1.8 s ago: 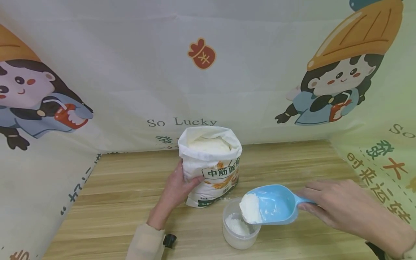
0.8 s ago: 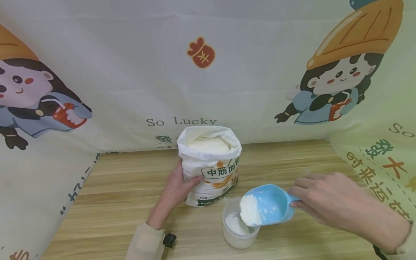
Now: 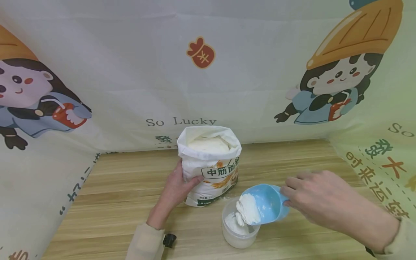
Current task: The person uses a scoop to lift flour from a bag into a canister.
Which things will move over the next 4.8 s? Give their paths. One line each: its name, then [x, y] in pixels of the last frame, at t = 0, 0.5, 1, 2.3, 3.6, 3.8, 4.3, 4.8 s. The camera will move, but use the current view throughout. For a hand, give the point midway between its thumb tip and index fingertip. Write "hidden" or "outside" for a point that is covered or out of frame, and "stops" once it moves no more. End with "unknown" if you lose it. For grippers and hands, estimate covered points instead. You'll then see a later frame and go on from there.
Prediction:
light blue plastic scoop: [267, 204] [265, 203] [263, 202] [261, 198] [257, 151] [253, 143] [244, 131] [239, 131]
right hand: [275, 196] [275, 196] [276, 192] [271, 191] [274, 155] [271, 148] [261, 134] [249, 129]

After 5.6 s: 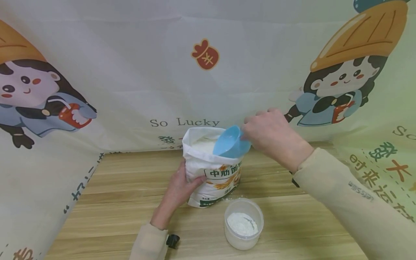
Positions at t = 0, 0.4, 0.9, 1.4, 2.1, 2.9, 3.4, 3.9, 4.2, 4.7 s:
light blue plastic scoop: [233, 142] [228, 145] [223, 145] [220, 145] [217, 144] [216, 142] [220, 140] [223, 137] [227, 135] [237, 133]
right hand: [239, 139] [235, 139] [230, 142] [223, 145] [221, 148] [224, 145] [230, 141] [234, 139] [238, 137] [249, 137]

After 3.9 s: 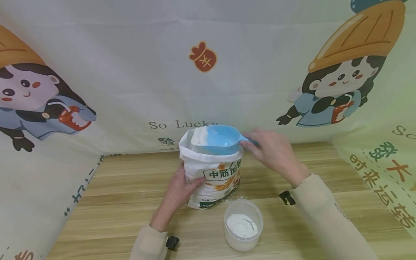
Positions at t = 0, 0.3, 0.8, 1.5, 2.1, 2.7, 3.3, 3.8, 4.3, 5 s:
light blue plastic scoop: [222, 139] [226, 136] [236, 134] [253, 138] [266, 149] [274, 167] [278, 183] [279, 194] [278, 201] [275, 205]
right hand: [233, 140] [237, 138] [248, 138] [265, 143] [278, 154] [284, 168] [289, 181] [290, 189] [287, 194] [283, 195]

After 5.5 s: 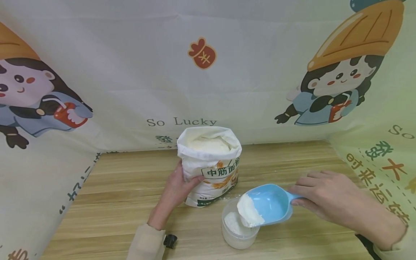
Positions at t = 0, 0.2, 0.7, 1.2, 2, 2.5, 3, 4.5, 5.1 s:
light blue plastic scoop: [270, 204] [269, 205] [267, 203] [265, 204] [261, 202] [260, 201] [263, 194] [237, 137] [228, 139]
right hand: [278, 194] [276, 194] [272, 192] [272, 194] [271, 189] [271, 189] [275, 184] [253, 137] [238, 135]

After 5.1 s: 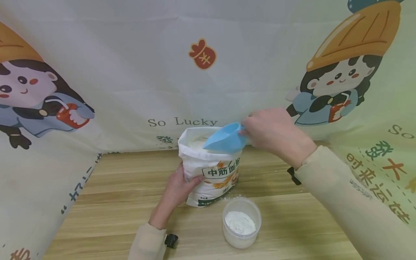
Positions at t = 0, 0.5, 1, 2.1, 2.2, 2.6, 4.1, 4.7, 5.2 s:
light blue plastic scoop: [228, 139] [224, 144] [222, 145] [217, 145] [216, 144] [216, 144] [217, 142] [219, 140] [223, 139]
right hand: [238, 135] [232, 137] [228, 141] [223, 146] [222, 145] [221, 146] [227, 145] [229, 142] [233, 140]

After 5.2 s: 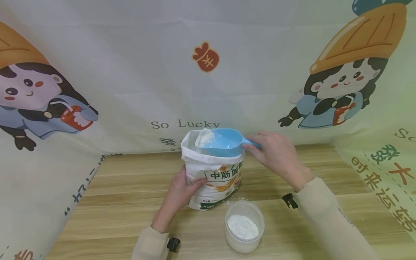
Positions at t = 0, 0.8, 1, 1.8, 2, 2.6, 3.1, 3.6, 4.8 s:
light blue plastic scoop: [226, 142] [235, 138] [238, 138] [251, 144] [258, 146] [275, 157] [281, 171] [282, 188] [278, 208]
right hand: [236, 143] [247, 140] [249, 140] [263, 149] [269, 152] [286, 161] [294, 173] [295, 187] [288, 198]

